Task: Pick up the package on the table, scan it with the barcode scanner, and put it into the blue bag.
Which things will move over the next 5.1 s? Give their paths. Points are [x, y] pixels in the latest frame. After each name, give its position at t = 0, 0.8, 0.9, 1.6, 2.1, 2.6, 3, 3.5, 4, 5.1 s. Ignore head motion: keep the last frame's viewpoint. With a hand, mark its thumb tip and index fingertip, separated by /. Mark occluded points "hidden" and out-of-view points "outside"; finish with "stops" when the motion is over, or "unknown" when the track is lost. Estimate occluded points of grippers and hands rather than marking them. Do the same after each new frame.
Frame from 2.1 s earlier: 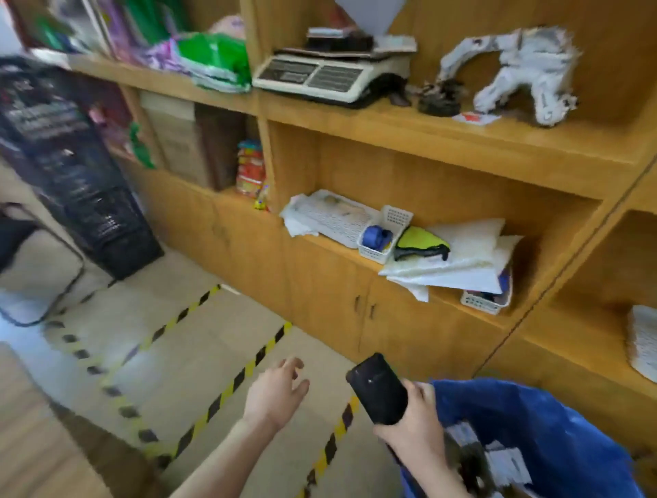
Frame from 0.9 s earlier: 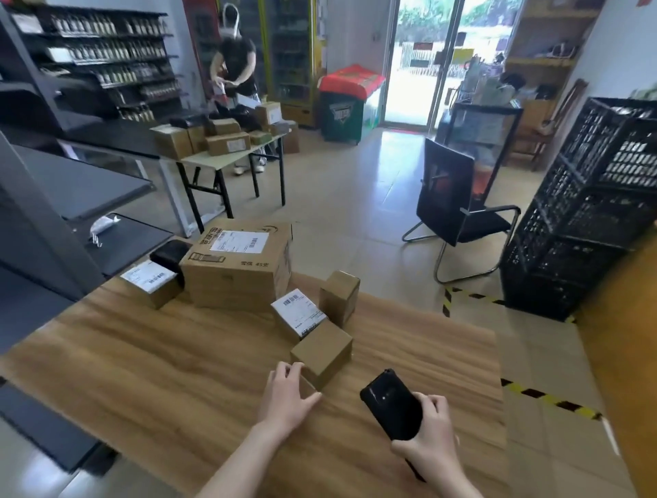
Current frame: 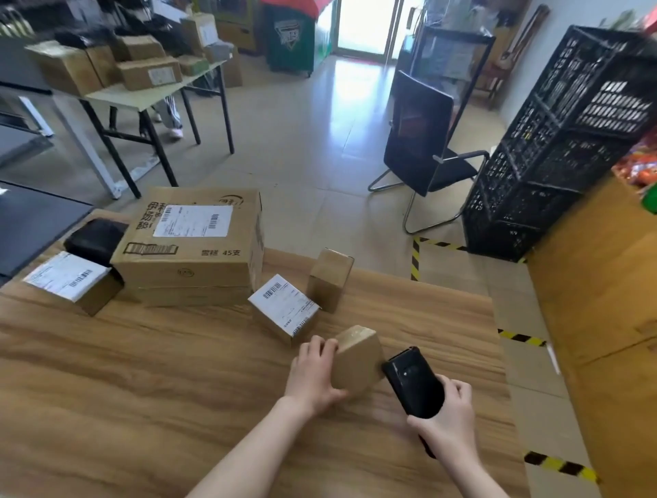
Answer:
black handheld barcode scanner: [415, 384] [447, 409] [449, 411] [430, 427] [451, 416] outside outside hidden hidden hidden
small labeled cardboard box: [355, 360] [378, 389] [379, 391] [369, 389] [395, 376] [493, 438] outside hidden hidden outside
left hand: [346, 386]/[335, 342] [371, 403]/[364, 354] [371, 411]/[365, 366] [347, 409]/[346, 348] [375, 385]/[387, 330] [476, 468]/[473, 386] outside unknown
right hand: [407, 421]/[427, 379] [443, 453]/[463, 400] [445, 455]/[465, 401] [438, 466]/[448, 406] [459, 448]/[470, 393] outside outside unknown

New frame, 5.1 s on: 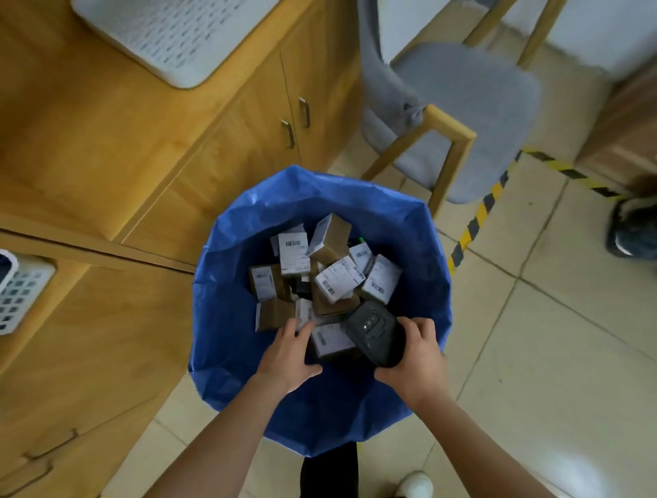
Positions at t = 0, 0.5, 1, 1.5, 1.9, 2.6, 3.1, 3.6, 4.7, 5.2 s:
black handheld barcode scanner: [374, 333] [581, 431] outside hidden hidden hidden hidden hidden hidden hidden
left hand: [321, 365]/[316, 320] [430, 384]/[426, 353] outside outside unknown
right hand: [373, 371]/[394, 319] outside/[597, 419] outside unknown

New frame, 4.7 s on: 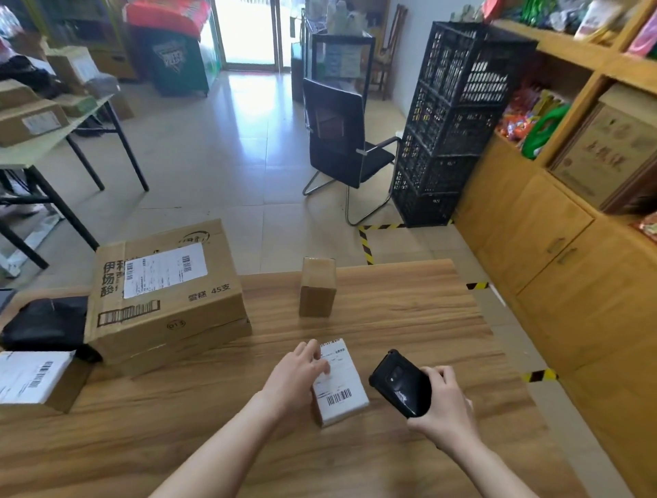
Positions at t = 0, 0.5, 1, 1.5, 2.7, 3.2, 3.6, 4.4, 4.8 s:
black handheld barcode scanner: [401, 384] [430, 403] [463, 424] outside outside outside outside hidden hidden
small labeled cardboard box: [338, 382] [364, 387] [369, 371] [497, 402] outside outside outside outside hidden
left hand: [315, 383]/[330, 360] [345, 389]/[357, 344] [356, 372]/[371, 327] [515, 437]/[528, 377] outside outside outside unknown
right hand: [406, 422]/[416, 369] [433, 442]/[445, 390] [472, 461]/[476, 401] outside outside outside outside unknown

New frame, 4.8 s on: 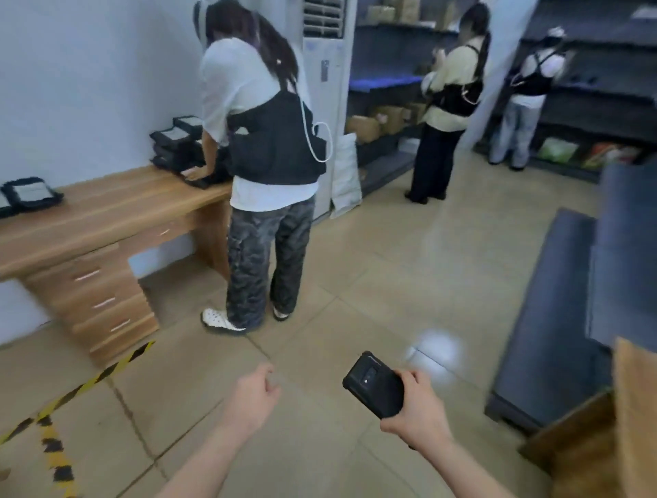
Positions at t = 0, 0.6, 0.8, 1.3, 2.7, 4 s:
black handheld barcode scanner: [375, 385] outside outside outside outside outside
left hand: [275, 387]/[273, 373] [504, 388]/[507, 379] [595, 462]/[600, 450] outside outside outside
right hand: [380, 424]/[386, 376] outside outside outside outside unknown

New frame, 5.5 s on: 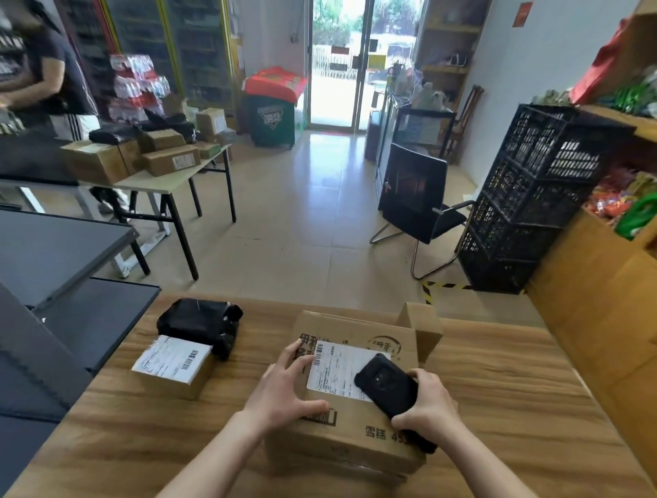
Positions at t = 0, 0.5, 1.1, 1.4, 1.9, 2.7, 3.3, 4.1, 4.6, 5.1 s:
black handheld barcode scanner: [388, 387] outside outside hidden hidden hidden hidden hidden outside outside
large printed cardboard carton: [347, 392] outside outside hidden hidden hidden hidden hidden hidden hidden
left hand: [333, 406]/[317, 353] outside/[364, 454] outside outside unknown
right hand: [387, 418]/[403, 373] outside outside unknown

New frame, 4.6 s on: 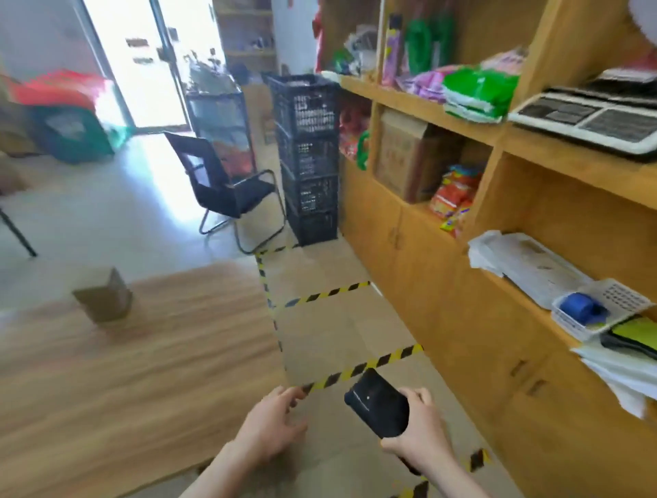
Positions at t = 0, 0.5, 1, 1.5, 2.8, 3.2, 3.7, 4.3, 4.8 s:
black handheld barcode scanner: [378, 405] [183, 357] [140, 319] [135, 294] [91, 328] [102, 325] [107, 329] [111, 321] [173, 344]
small narrow cardboard box: [103, 295] [103, 295] [103, 295] [111, 291] [74, 350] [86, 351] [85, 355] [87, 337] [143, 332]
left hand: [311, 423]/[309, 398] [103, 407]/[106, 388] [72, 353]/[68, 335] [96, 287]/[93, 256] [42, 360]/[21, 336] [43, 366]/[57, 313] [35, 367]/[55, 311] [48, 352]/[52, 301] [101, 353]/[111, 296]
right hand: [379, 442]/[395, 393] [182, 380]/[200, 338] [144, 335]/[154, 305] [131, 310]/[151, 285] [96, 340]/[105, 313] [106, 338]/[117, 308] [111, 342]/[119, 312] [109, 338]/[127, 307] [159, 373]/[193, 330]

